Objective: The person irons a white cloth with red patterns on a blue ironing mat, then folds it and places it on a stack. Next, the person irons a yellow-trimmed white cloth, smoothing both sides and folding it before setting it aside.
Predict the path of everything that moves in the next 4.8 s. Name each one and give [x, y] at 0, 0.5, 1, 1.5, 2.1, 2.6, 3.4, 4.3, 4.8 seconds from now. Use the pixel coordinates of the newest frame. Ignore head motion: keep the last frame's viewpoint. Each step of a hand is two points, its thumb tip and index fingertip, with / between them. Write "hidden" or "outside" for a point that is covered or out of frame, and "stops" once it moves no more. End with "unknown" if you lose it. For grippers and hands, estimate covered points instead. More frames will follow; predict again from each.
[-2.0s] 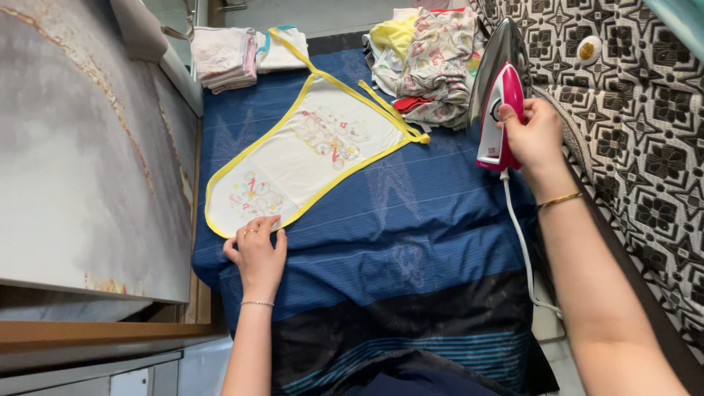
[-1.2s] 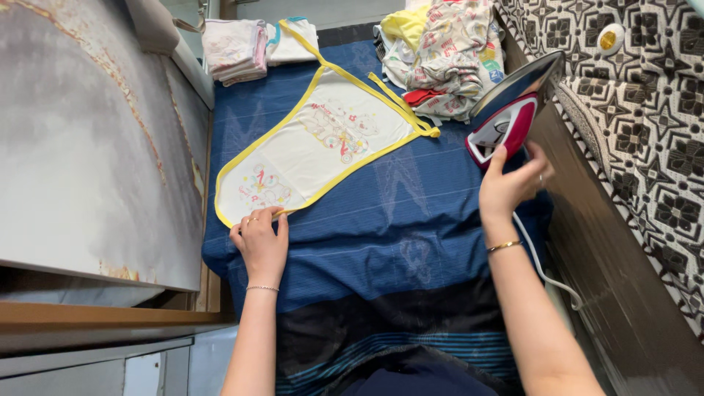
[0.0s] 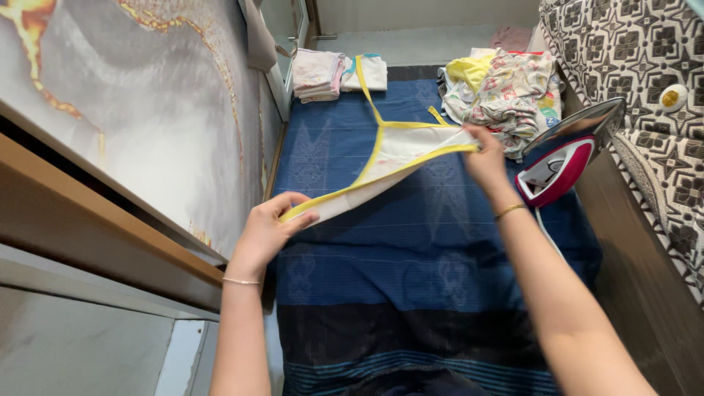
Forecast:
white cloth with yellow trim and ties: [385, 171] [404, 210] [365, 171] [360, 177] [356, 164] [358, 157] [363, 161] [351, 164] [353, 164]
pink and white clothes iron: [563, 160] [563, 160] [563, 160] [563, 160] [563, 160] [563, 160] [563, 160] [440, 179] [355, 165]
left hand: [317, 213]/[312, 207] [290, 200]/[294, 201] [274, 173]/[271, 180] [276, 176]/[271, 185] [279, 197]/[273, 206] [269, 192]/[270, 199] [278, 205]/[269, 186] [282, 204]/[266, 188] [286, 208]/[268, 187]
right hand: [461, 138]/[460, 127] [509, 91]/[489, 108] [415, 92]/[419, 90] [418, 55]/[424, 42] [440, 187]/[463, 176] [495, 125]/[495, 133] [470, 169]/[475, 159] [446, 161]/[452, 140] [353, 150]/[348, 134]

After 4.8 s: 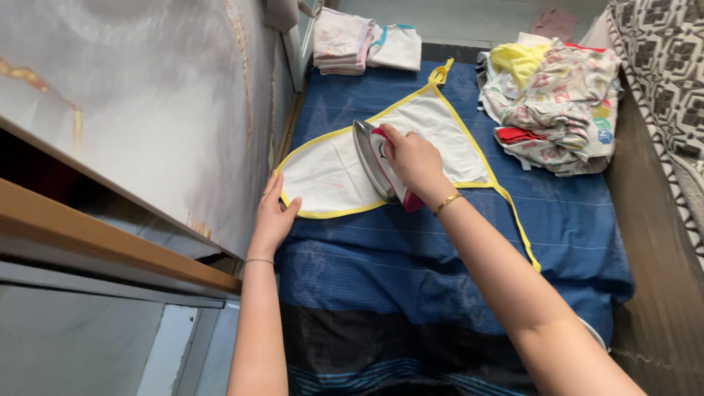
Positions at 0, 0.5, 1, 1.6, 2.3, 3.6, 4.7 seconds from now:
white cloth with yellow trim and ties: [380, 157] [384, 152] [388, 149] [386, 147] [387, 153] [380, 155] [362, 169]
pink and white clothes iron: [387, 165] [359, 178] [341, 186] [335, 183] [410, 177] [455, 175] [447, 150]
left hand: [298, 200]/[280, 173] [300, 198]/[280, 171] [298, 203]/[278, 175] [293, 200]/[275, 173] [298, 192]/[280, 163] [371, 178]/[361, 155] [421, 91]/[418, 84]
right hand: [385, 145]/[381, 125] [357, 160]/[350, 141] [335, 167]/[328, 155] [328, 165]/[319, 153] [409, 162]/[401, 145] [459, 150]/[459, 140] [449, 135]/[450, 122]

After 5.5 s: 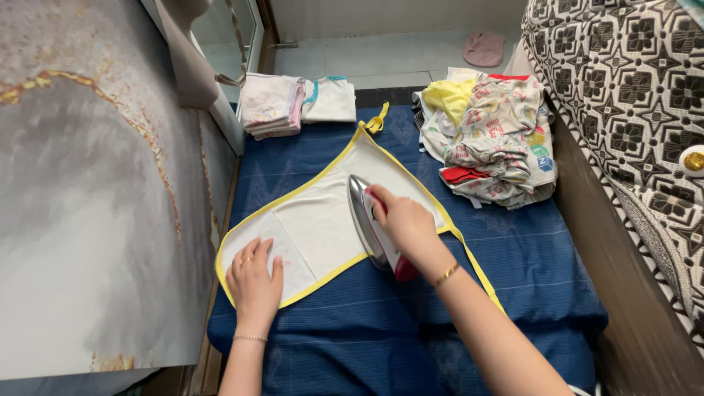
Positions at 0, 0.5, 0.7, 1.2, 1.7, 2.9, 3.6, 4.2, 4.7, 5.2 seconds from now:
pink and white clothes iron: [380, 225] [366, 225] [360, 260] [345, 236] [363, 220] [440, 235] [374, 216] [380, 209] [362, 239] [347, 262]
left hand: [280, 260]/[271, 243] [281, 265]/[269, 246] [281, 265]/[269, 246] [279, 264]/[268, 245] [279, 264]/[268, 245] [280, 261]/[269, 244] [254, 266]/[233, 251] [217, 254]/[221, 267] [216, 253]/[222, 262] [214, 251]/[217, 260]
right hand: [374, 204]/[373, 192] [355, 201]/[352, 187] [353, 239]/[349, 222] [332, 217]/[325, 203] [354, 198]/[351, 184] [435, 208]/[433, 193] [364, 197]/[357, 182] [369, 191]/[365, 178] [355, 220]/[347, 206] [338, 248]/[327, 230]

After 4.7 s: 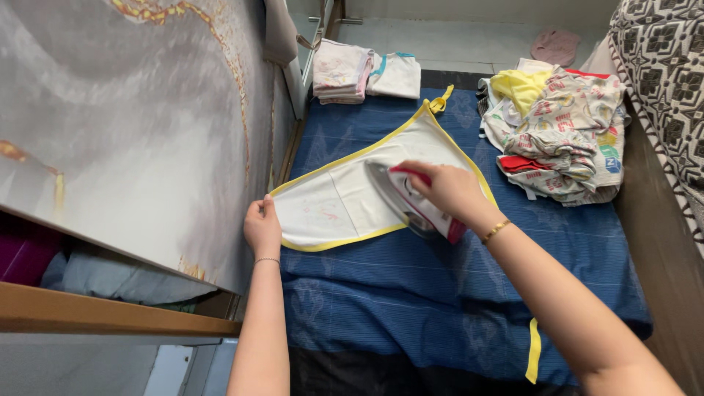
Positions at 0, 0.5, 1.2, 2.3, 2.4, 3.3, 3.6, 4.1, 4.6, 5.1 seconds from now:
white cloth with yellow trim and ties: [380, 185] [380, 179] [379, 180] [376, 184] [375, 186] [350, 202] [349, 200] [363, 186] [370, 190] [374, 185]
pink and white clothes iron: [414, 200] [396, 218] [362, 229] [445, 167] [454, 183] [444, 155] [439, 166] [450, 158] [477, 187] [463, 208]
left hand: [268, 195]/[270, 206] [268, 192]/[268, 202] [269, 189]/[270, 200] [271, 191]/[262, 195] [273, 189]/[261, 186] [409, 107]/[405, 111] [410, 104]/[406, 108] [397, 163]/[396, 150] [401, 182]/[395, 159] [384, 206]/[376, 181]
right hand: [411, 180]/[404, 167] [392, 203]/[382, 186] [355, 214]/[345, 199] [446, 140]/[446, 130] [452, 155]/[453, 145] [443, 131]/[440, 123] [437, 147]/[434, 136] [444, 131]/[444, 122] [476, 161]/[475, 150] [462, 186]/[456, 173]

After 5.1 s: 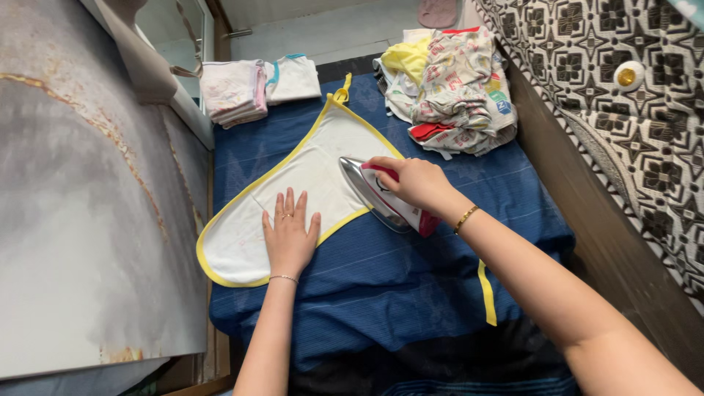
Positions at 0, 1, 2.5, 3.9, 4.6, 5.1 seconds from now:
white cloth with yellow trim and ties: [303, 198] [300, 198] [309, 191] [312, 189] [322, 183] [327, 177]
pink and white clothes iron: [387, 196] [339, 178] [291, 220] [283, 252] [394, 188] [391, 187]
left hand: [318, 215]/[304, 193] [300, 212]/[298, 203] [222, 257]/[195, 253] [200, 247]/[204, 248] [250, 170]/[246, 181] [301, 160]/[291, 169]
right hand: [378, 176]/[372, 165] [324, 156]/[319, 147] [269, 201]/[263, 190] [263, 239]/[254, 231] [384, 163]/[381, 151] [384, 164]/[378, 152]

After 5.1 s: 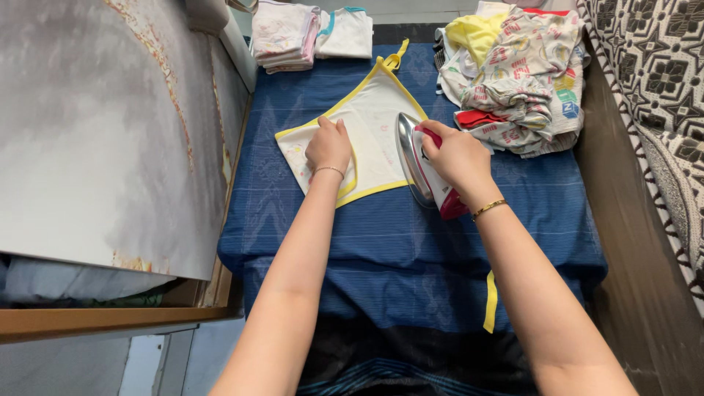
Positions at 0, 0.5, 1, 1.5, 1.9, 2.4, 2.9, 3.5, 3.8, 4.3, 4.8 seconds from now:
white cloth with yellow trim and ties: [363, 143] [362, 135] [368, 136] [369, 143] [369, 138] [362, 136] [364, 140] [368, 135] [369, 136] [369, 149] [343, 149]
pink and white clothes iron: [427, 165] [397, 173] [353, 170] [339, 188] [329, 191] [405, 161] [447, 213] [547, 202] [536, 212] [548, 215] [548, 215]
left hand: [341, 120]/[330, 128] [284, 126]/[284, 121] [296, 131]/[289, 130] [289, 130]/[275, 124] [286, 128]/[271, 125] [315, 160]/[303, 148] [343, 200]/[338, 200] [365, 168]/[359, 142] [370, 147]/[366, 133] [388, 82]/[401, 78] [331, 74]/[334, 63]
right hand: [426, 139]/[422, 126] [389, 151]/[386, 135] [349, 148]/[349, 136] [330, 171]/[322, 160] [319, 177]/[309, 166] [399, 135]/[399, 122] [444, 187]/[442, 173] [550, 180]/[545, 163] [527, 179]/[523, 170] [439, 161]/[453, 151] [371, 175]/[372, 166]

